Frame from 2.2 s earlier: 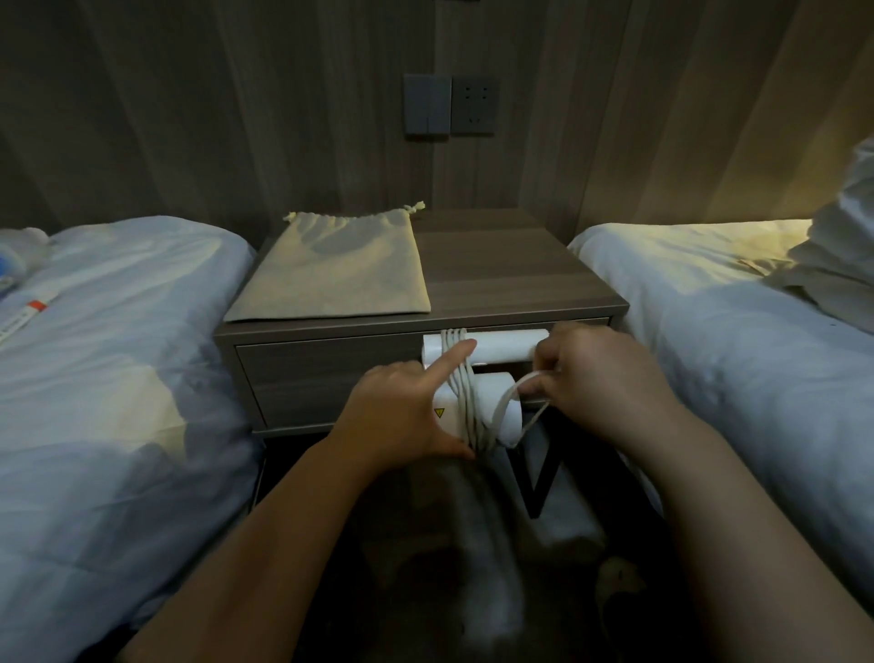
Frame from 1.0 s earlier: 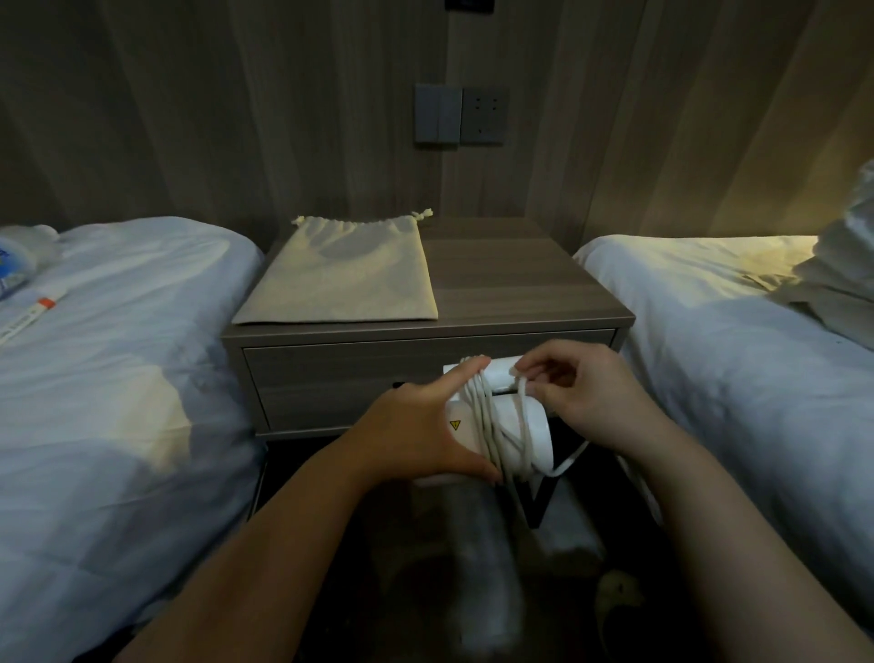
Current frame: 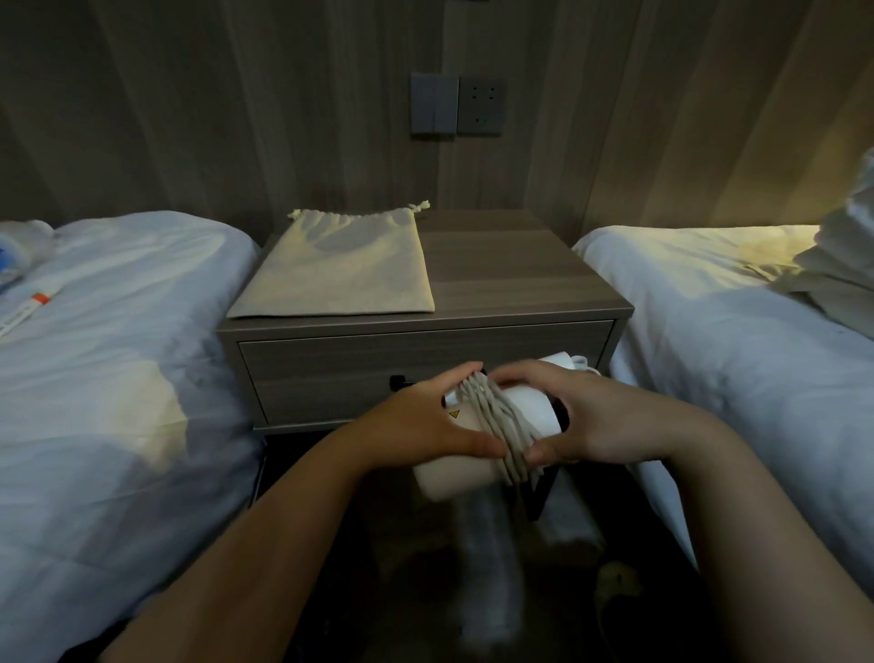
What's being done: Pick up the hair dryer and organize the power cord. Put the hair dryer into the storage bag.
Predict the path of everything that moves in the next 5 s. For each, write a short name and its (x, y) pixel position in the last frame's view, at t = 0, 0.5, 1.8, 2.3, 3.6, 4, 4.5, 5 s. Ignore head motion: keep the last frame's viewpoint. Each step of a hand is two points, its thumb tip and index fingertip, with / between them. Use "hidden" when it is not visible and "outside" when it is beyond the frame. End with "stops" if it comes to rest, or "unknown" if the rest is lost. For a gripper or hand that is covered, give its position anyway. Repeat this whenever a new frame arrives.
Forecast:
white hair dryer with cord: (494, 428) (490, 439) (471, 372) (481, 365) (461, 227) (486, 219) (489, 227) (505, 226)
beige drawstring storage bag: (344, 265) (344, 265) (344, 265) (344, 265) (344, 265) (344, 265) (334, 266) (333, 244)
left hand: (505, 451)/(484, 360) (507, 451)/(482, 371) (435, 344)/(476, 370) (474, 368)/(457, 327) (483, 262)/(434, 184) (418, 210)/(397, 191) (423, 248)/(405, 240) (407, 245)/(417, 246)
right hand: (516, 458)/(483, 374) (508, 436)/(482, 389) (524, 358)/(514, 351) (514, 323)/(494, 337) (477, 210)/(472, 221) (513, 199)/(497, 220) (516, 215)/(498, 221) (537, 206)/(515, 217)

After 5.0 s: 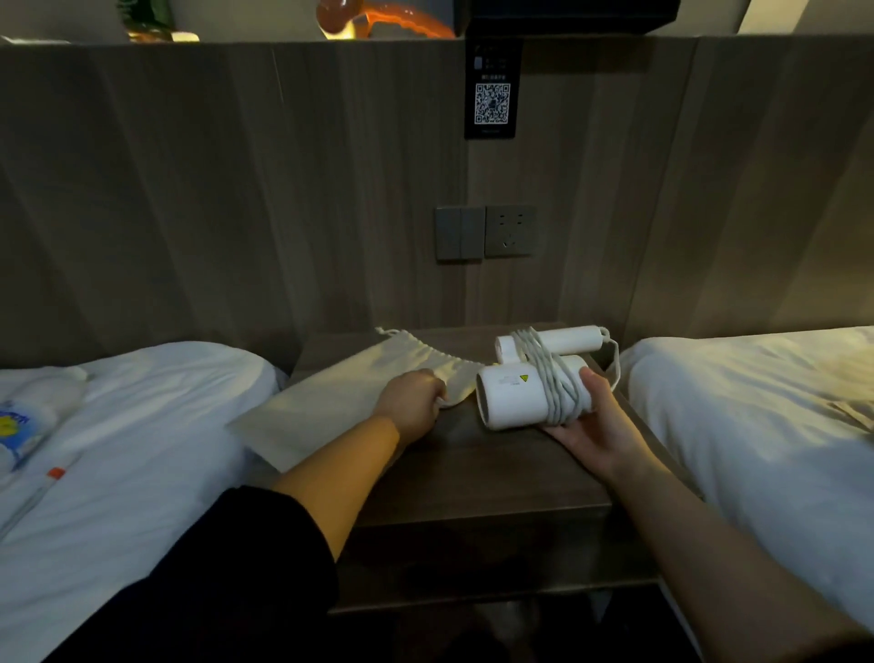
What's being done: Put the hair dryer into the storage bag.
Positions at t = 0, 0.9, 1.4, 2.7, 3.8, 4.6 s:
white hair dryer with cord: (539, 383) (584, 406) (589, 440) (556, 418) (559, 434) (531, 426)
beige drawstring storage bag: (352, 396) (389, 389) (385, 411) (388, 431) (437, 406) (422, 407)
left hand: (431, 396)/(443, 393) (446, 436)/(435, 429) (492, 435)/(485, 448) (530, 418)/(552, 388) (566, 386)/(568, 371) (496, 458)/(479, 452)
right hand: (576, 369)/(550, 368) (624, 395)/(596, 391) (638, 410)/(601, 411) (574, 402)/(560, 418) (565, 418)/(561, 423) (542, 409)/(549, 416)

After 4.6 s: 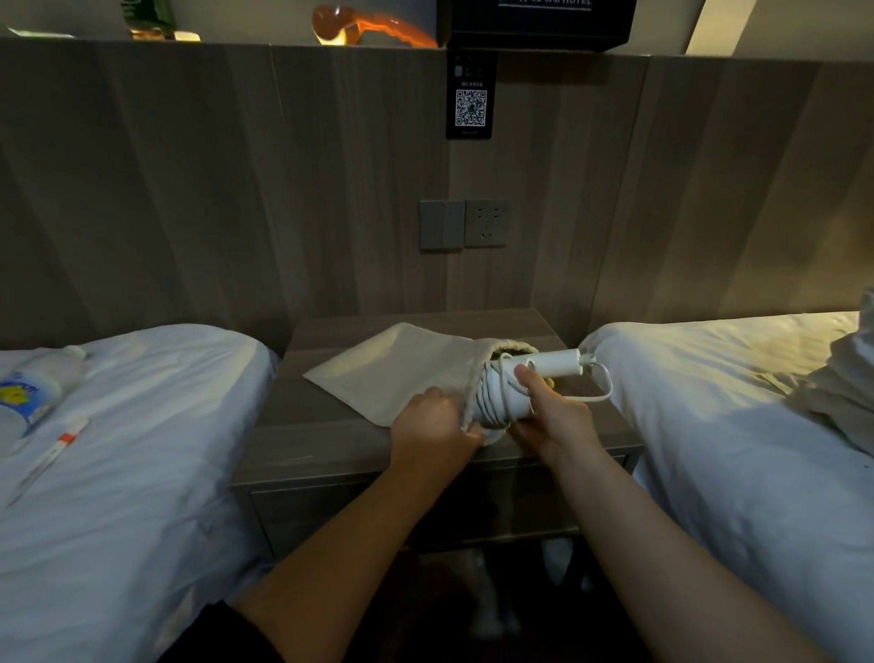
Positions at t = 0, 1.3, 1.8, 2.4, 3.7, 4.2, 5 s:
white hair dryer with cord: (503, 387) (458, 375) (458, 383) (457, 387) (442, 387) (441, 385) (437, 382)
beige drawstring storage bag: (410, 372) (374, 362) (400, 356) (432, 349) (434, 350) (428, 349) (419, 347)
left hand: (473, 413)/(459, 410) (463, 393)/(419, 349) (456, 393)/(430, 355) (428, 389)/(416, 372) (412, 408)/(394, 406) (406, 406)/(393, 420) (396, 399)/(396, 415)
right hand: (512, 370)/(519, 380) (492, 348)/(494, 347) (490, 384)/(505, 384) (506, 435)/(498, 390) (465, 401)/(484, 376) (468, 387)/(484, 388) (451, 385)/(463, 348)

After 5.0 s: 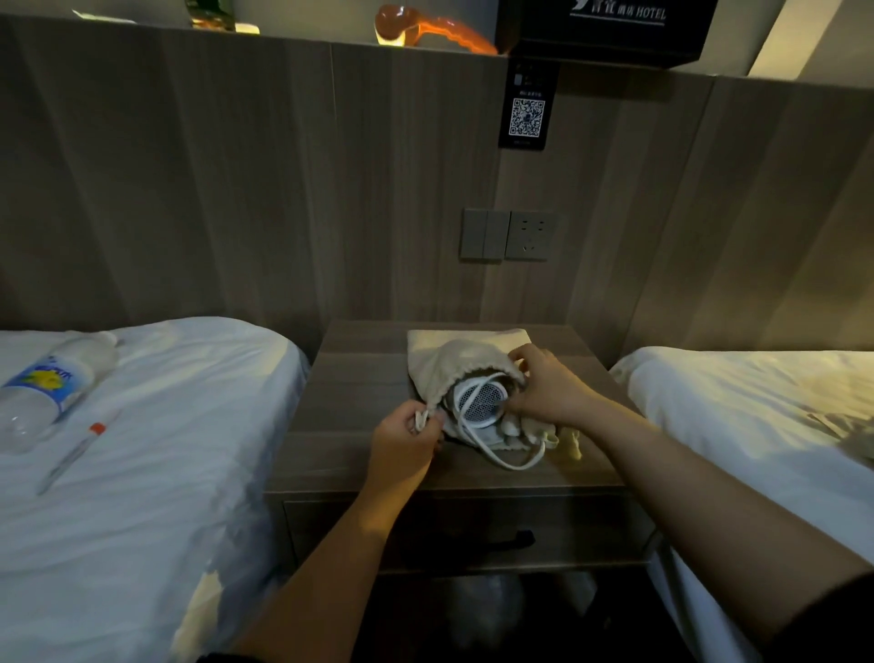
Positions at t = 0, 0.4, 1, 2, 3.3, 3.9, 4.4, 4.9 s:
beige drawstring storage bag: (464, 361) (453, 360) (468, 359) (485, 361) (478, 359) (483, 361) (504, 310) (507, 323)
left hand: (437, 414)/(437, 430) (432, 410)/(439, 425) (452, 410)/(431, 431) (440, 381)/(433, 394) (425, 403)/(418, 416) (442, 403)/(424, 415) (428, 192)/(434, 223) (429, 181)/(440, 209)
right hand: (496, 403)/(509, 365) (467, 380)/(484, 347) (510, 405)/(532, 374) (472, 461)/(480, 452) (491, 431)/(507, 435) (558, 398)/(561, 419) (612, 217)/(610, 262) (607, 190)/(590, 233)

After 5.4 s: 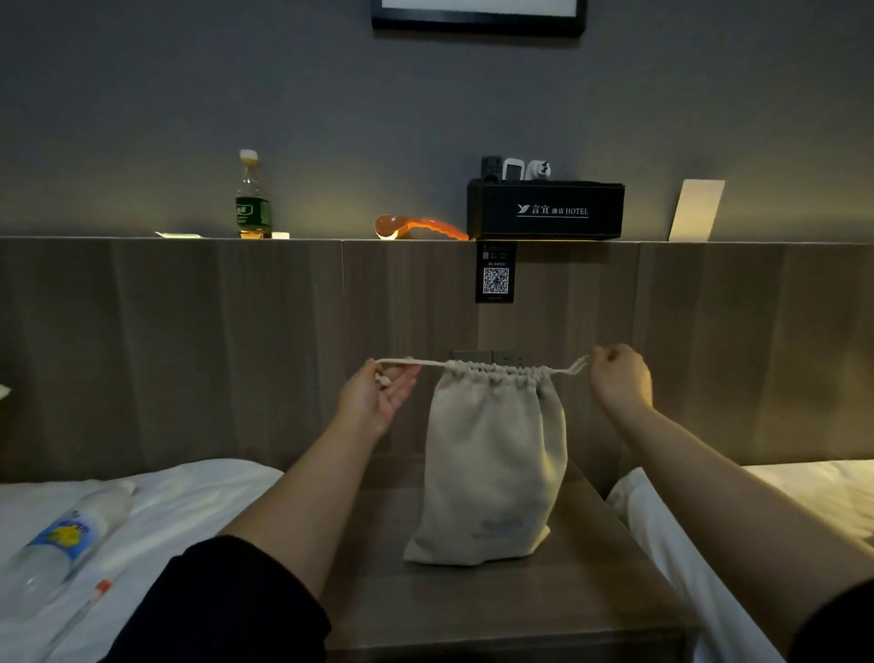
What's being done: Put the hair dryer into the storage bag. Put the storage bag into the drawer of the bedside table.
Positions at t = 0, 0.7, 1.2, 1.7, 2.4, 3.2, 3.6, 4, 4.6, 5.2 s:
beige drawstring storage bag: (492, 465) (495, 481) (494, 477) (495, 478) (502, 504) (496, 528) (504, 539) (558, 595) outside outside
wooden drawer with black handle: (498, 655) (498, 655) (498, 655) (498, 655) (498, 655) (498, 655) (498, 655) (498, 655) outside outside
left hand: (374, 361)/(386, 368) (469, 388)/(447, 409) (444, 371)/(439, 397) (408, 382)/(423, 403) (451, 419)/(447, 404) (477, 469)/(482, 487) (489, 487)/(505, 480) (509, 536)/(528, 519) outside outside
right hand: (596, 344)/(593, 359) (508, 401)/(524, 406) (540, 404)/(548, 420) (599, 371)/(583, 393) (534, 434)/(542, 466) (513, 525)/(511, 457) (525, 506)/(525, 494) (574, 525)/(568, 493) outside outside

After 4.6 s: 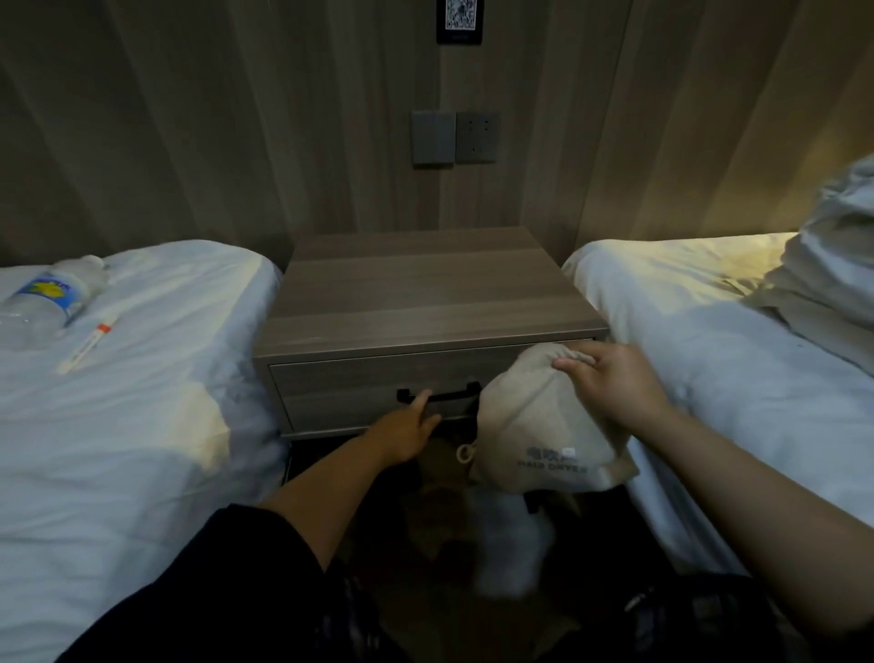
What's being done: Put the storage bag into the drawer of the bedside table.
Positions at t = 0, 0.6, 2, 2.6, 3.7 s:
beige drawstring storage bag: (546, 424) (539, 426) (478, 384) (460, 405) (450, 381)
wooden drawer with black handle: (437, 387) (439, 412) (454, 489) (454, 489) (453, 449)
left hand: (437, 417)/(427, 391) (433, 383)/(438, 374) (438, 376)/(435, 393) (430, 372)/(424, 398) (454, 418)/(448, 408)
right hand: (556, 357)/(559, 358) (552, 356)/(551, 371) (536, 344)/(531, 350) (500, 417)/(505, 409) (489, 427)/(483, 414)

